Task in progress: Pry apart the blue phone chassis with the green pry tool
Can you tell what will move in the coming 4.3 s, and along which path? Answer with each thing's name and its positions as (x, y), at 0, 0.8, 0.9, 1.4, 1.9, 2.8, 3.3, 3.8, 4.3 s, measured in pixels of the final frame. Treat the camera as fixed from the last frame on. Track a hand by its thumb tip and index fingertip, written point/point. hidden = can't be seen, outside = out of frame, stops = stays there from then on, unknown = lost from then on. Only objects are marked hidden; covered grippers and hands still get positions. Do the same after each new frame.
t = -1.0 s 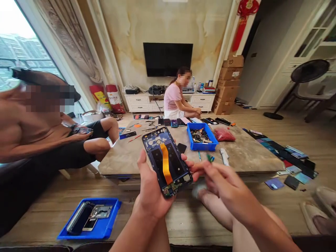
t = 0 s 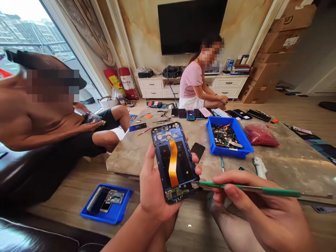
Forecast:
blue phone chassis with orange ribbon cable: (175, 162) (178, 166) (180, 168) (184, 178) (170, 173) (184, 181) (180, 183) (182, 188) (177, 186)
green pry tool: (252, 189) (241, 209) (239, 208) (230, 201) (231, 251) (227, 213) (227, 206) (215, 189) (252, 188)
left hand: (157, 144)/(188, 138) (159, 146)/(196, 147) (161, 148)/(198, 152) (172, 155)/(204, 166) (154, 153)/(185, 154) (167, 158)/(201, 168) (166, 160)/(194, 171) (169, 164)/(191, 175) (168, 165)/(189, 170)
right hand: (224, 187)/(216, 184) (213, 210)/(207, 209) (212, 209)/(208, 210) (205, 211)/(201, 215) (207, 235)/(193, 231) (205, 222)/(199, 227) (205, 217)/(198, 216) (202, 195)/(199, 203) (231, 185)/(227, 183)

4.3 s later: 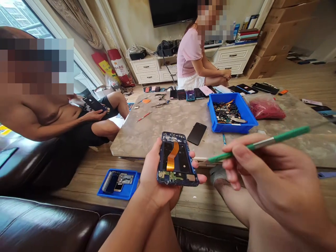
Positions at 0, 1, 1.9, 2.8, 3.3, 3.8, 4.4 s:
blue phone chassis with orange ribbon cable: (176, 159) (162, 149) (163, 149) (160, 149) (163, 151) (166, 152) (173, 149)
green pry tool: (255, 146) (247, 182) (246, 182) (235, 213) (232, 209) (230, 206) (290, 168)
left hand: (166, 140)/(188, 143) (137, 133)/(182, 127) (138, 134)/(179, 126) (140, 137)/(171, 129) (144, 136)/(170, 131) (148, 136)/(171, 130) (147, 133)/(184, 127)
right hand: (232, 147)/(227, 147) (212, 181)/(209, 183) (210, 187)/(206, 186) (216, 198)/(199, 196) unknown

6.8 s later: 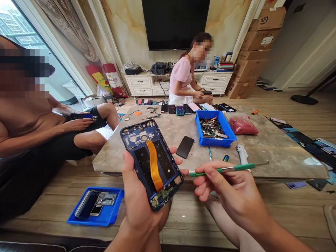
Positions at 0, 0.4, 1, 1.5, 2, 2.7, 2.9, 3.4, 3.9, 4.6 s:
blue phone chassis with orange ribbon cable: (152, 163) (155, 164) (150, 164) (152, 166) (145, 165) (142, 171) (143, 172) (135, 172) (126, 174) (125, 174)
green pry tool: (225, 170) (228, 174) (243, 209) (218, 229) (191, 231) (229, 223) (229, 222) (208, 233) (201, 231) (191, 228)
left hand: (131, 152)/(162, 143) (130, 147)/(166, 144) (124, 150)/(162, 144) (126, 151)/(165, 146) (127, 153)/(153, 144) (120, 162)/(151, 141) (120, 163)/(154, 141) (122, 172)/(149, 148) (116, 174)/(137, 151) (117, 179)/(137, 150)
right hand: (204, 170)/(194, 174) (209, 172)/(199, 175) (218, 198)/(207, 193) (199, 227)/(186, 210) (199, 251)/(174, 212) (199, 209)/(185, 205) (202, 210)/(186, 208) (200, 231)/(184, 211) unknown

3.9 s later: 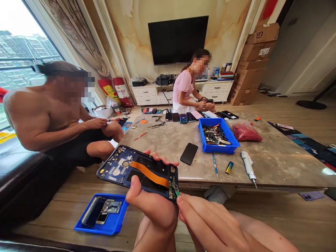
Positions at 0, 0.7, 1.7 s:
green pry tool: (203, 221) (194, 218) (190, 219)

